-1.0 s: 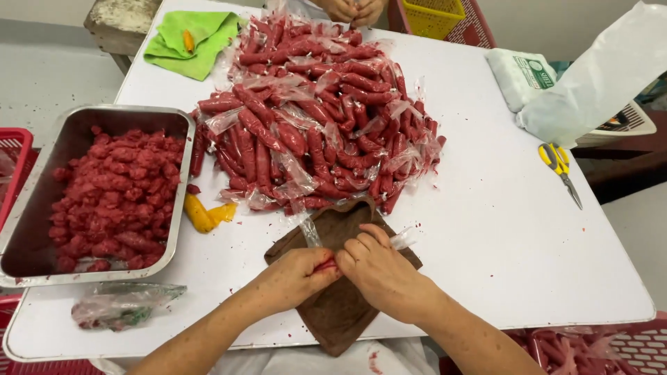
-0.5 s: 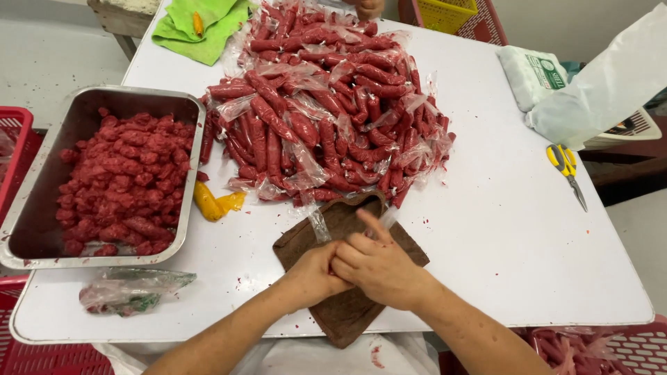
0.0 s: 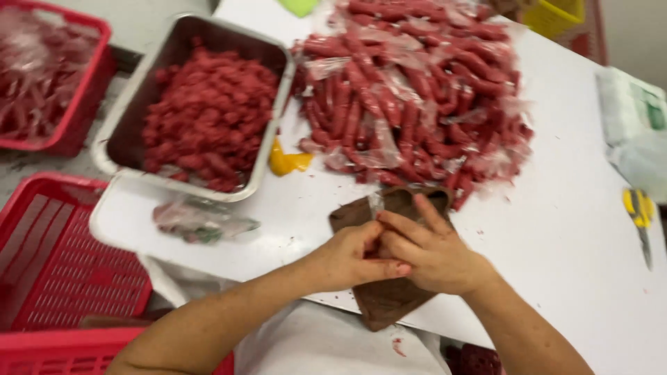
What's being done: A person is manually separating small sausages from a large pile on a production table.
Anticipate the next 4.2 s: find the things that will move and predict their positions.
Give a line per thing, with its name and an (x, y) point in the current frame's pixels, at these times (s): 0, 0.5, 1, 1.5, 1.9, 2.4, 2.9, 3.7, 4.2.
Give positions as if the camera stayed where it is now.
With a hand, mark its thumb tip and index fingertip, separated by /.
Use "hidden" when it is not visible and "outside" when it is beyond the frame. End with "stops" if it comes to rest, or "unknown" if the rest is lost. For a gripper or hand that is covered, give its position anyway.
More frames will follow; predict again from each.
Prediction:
red sausage in clear plastic wrapper: (355, 271) (298, 296) (361, 194) (380, 243) (401, 244) (367, 254) (393, 343) (397, 283) (405, 262)
left hand: (398, 275)/(388, 247) (308, 291)/(317, 289) (362, 180)/(369, 176) (388, 236)/(396, 245) (425, 210)/(432, 219) (329, 248)/(336, 222) (365, 319)/(368, 322) (409, 293)/(406, 286) (407, 292)/(399, 268)
right hand: (394, 259)/(384, 251) (314, 144)/(287, 141) (357, 202)/(357, 214) (418, 240)/(419, 252) (405, 245)/(397, 257) (384, 262)/(385, 265) (416, 336)/(408, 339) (408, 282)/(405, 289) (404, 264)/(411, 256)

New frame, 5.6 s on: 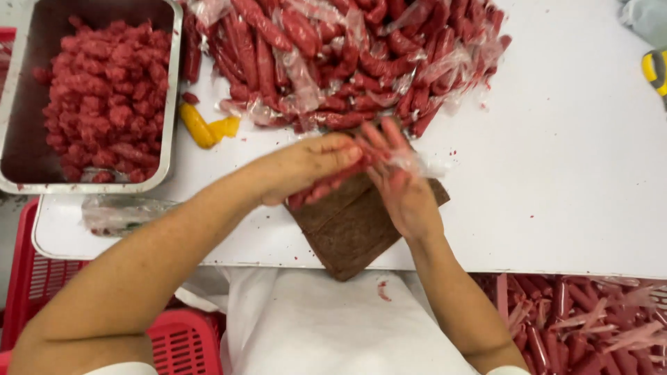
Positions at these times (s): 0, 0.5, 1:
red sausage in clear plastic wrapper: (339, 175) (333, 199) (317, 204)
left hand: (358, 157)/(354, 167) (332, 210)/(325, 212) (334, 212)/(305, 217)
right hand: (391, 181)/(390, 144) (366, 210)/(381, 149) (360, 191)/(347, 205)

